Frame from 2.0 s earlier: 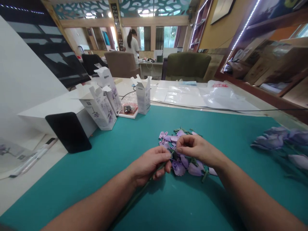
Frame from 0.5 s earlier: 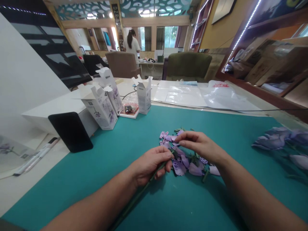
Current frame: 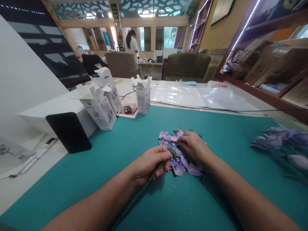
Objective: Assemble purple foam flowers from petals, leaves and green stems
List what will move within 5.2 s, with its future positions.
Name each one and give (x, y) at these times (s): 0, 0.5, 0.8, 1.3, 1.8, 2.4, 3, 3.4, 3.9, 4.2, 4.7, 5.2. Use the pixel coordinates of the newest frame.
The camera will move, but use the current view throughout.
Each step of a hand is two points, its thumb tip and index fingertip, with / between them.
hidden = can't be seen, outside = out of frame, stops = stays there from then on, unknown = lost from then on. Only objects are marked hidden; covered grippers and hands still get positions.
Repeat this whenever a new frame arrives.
long green flower stem: (145, 186) (145, 186) (146, 186) (144, 187) (144, 188) (144, 187) (145, 187) (145, 185) (148, 178) (148, 178) (148, 178) (146, 180)
left hand: (173, 154)/(167, 158) (174, 154)/(168, 158) (174, 154)/(168, 158) (173, 153)/(167, 157) (172, 153)/(167, 157) (173, 154)/(168, 158) (173, 153)/(168, 157) (173, 151)/(166, 156) (171, 149)/(164, 154) (171, 149)/(164, 154) (170, 148)/(164, 153) (170, 147)/(164, 151)
right hand: (178, 142)/(176, 144) (180, 146)/(178, 146) (179, 146)/(178, 147) (175, 147)/(173, 147) (171, 152)/(170, 150) (171, 155)/(169, 155) (169, 156)/(169, 157) (192, 133)/(188, 133) (205, 134)/(201, 136) (202, 134)/(198, 135) (204, 139)/(201, 141) (209, 152)/(206, 154)

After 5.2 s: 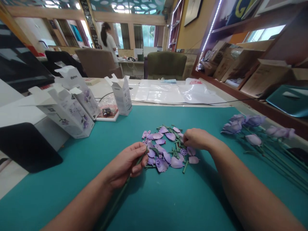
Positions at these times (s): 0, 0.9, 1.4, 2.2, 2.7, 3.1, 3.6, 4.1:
long green flower stem: (125, 186) (123, 184) (122, 168) (114, 178) (109, 185) (107, 189) (104, 187) (103, 187)
short green tube connector: hidden (178, 135) (157, 123) (120, 131) (117, 136) (117, 139) (112, 140) (113, 141)
left hand: (149, 147)/(144, 152) (145, 142)/(139, 149) (128, 118)/(127, 124) (123, 136)/(128, 139) (123, 141)/(129, 143) (122, 144)/(129, 144) (119, 144)/(127, 145) (117, 150)/(127, 144)
right hand: (189, 145)/(186, 147) (180, 137)/(180, 138) (156, 123)/(159, 120) (120, 127)/(126, 123) (119, 134)/(121, 130) (120, 136)/(123, 136) (117, 138)/(119, 138) (116, 138)/(117, 137)

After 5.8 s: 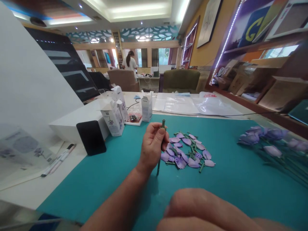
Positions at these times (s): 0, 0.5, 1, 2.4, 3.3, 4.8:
long green flower stem: (160, 151) (163, 149) (162, 152) (167, 142) (165, 144) (165, 153)
short green tube connector: (164, 123) (173, 122) (179, 132) (166, 119) (167, 119) (177, 130)
left hand: (164, 128)/(163, 128) (173, 128)/(171, 128) (176, 137)/(178, 134) (168, 121)/(171, 126) (169, 124)/(173, 124) (177, 136)/(179, 131)

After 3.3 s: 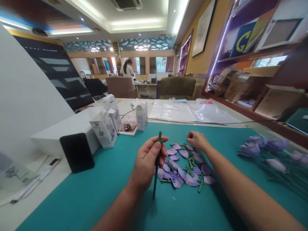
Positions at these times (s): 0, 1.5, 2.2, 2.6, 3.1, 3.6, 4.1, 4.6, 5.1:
long green flower stem: (157, 166) (159, 174) (151, 163) (151, 159) (150, 158) (149, 159) (150, 158) stops
short green tube connector: (160, 135) (172, 145) (147, 130) (145, 135) stops
left hand: (161, 142)/(167, 141) (172, 153)/(175, 146) (150, 133)/(154, 136) (147, 138)/(152, 142) (147, 141)/(154, 145) (146, 141)/(153, 145) (147, 142)/(154, 144) stops
right hand: (188, 139)/(187, 140) (181, 156)/(182, 159) (188, 146)/(184, 147) (198, 147)/(194, 149) (180, 148)/(176, 150) (179, 146)/(175, 146) (192, 148)/(188, 148) (192, 145)/(186, 144) (189, 147)/(186, 148)

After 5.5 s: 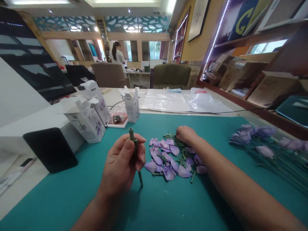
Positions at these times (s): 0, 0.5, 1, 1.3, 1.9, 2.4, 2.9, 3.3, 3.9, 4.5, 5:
long green flower stem: (137, 159) (134, 171) (131, 186) (127, 190) (127, 193) (125, 194) (125, 194) (129, 189) (127, 174) (131, 173) (128, 174)
short green tube connector: (131, 133) (138, 132) (142, 138) (144, 138) (144, 141) (144, 141) (141, 141) (145, 138) (159, 144) (161, 156) (157, 155)
small green flower fitting: hidden (170, 126) (147, 132) (142, 134) (143, 137) (142, 139) (140, 139) (143, 136) (162, 143) hidden hidden
left hand: (133, 140)/(142, 142) (139, 141)/(146, 132) (138, 141)/(151, 139) (140, 141)/(154, 144) (141, 143)/(152, 152) (140, 144)/(149, 156) (138, 145)/(148, 154) (134, 142)/(155, 144) (158, 150)/(160, 154) (159, 160)/(164, 158) (155, 159)/(161, 154)
right hand: (180, 137)/(177, 137) (169, 126)/(167, 122) (146, 128)/(149, 130) (144, 128)/(148, 134) (144, 130)/(148, 137) (143, 131)/(149, 140) (138, 132)/(143, 143) (142, 133)/(144, 140) (166, 137)/(163, 142) (167, 151)/(168, 155) (188, 139)/(183, 138)

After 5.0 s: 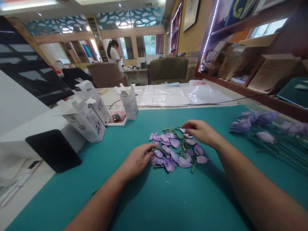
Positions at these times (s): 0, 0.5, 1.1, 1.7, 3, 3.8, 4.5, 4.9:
small green sepal piece: hidden (183, 139) (176, 136) (165, 145) (159, 148) (160, 149) hidden hidden
left hand: (154, 152)/(160, 148) (149, 159)/(160, 145) (150, 162)/(160, 145) (156, 155)/(161, 153) (157, 151)/(159, 153) unknown
right hand: (186, 131)/(182, 130) (185, 141)/(185, 143) (176, 137)/(178, 133) (165, 147)/(169, 146) (163, 148)/(165, 151) (162, 149)/(164, 152) (191, 134)/(187, 137) (191, 141)/(189, 144)

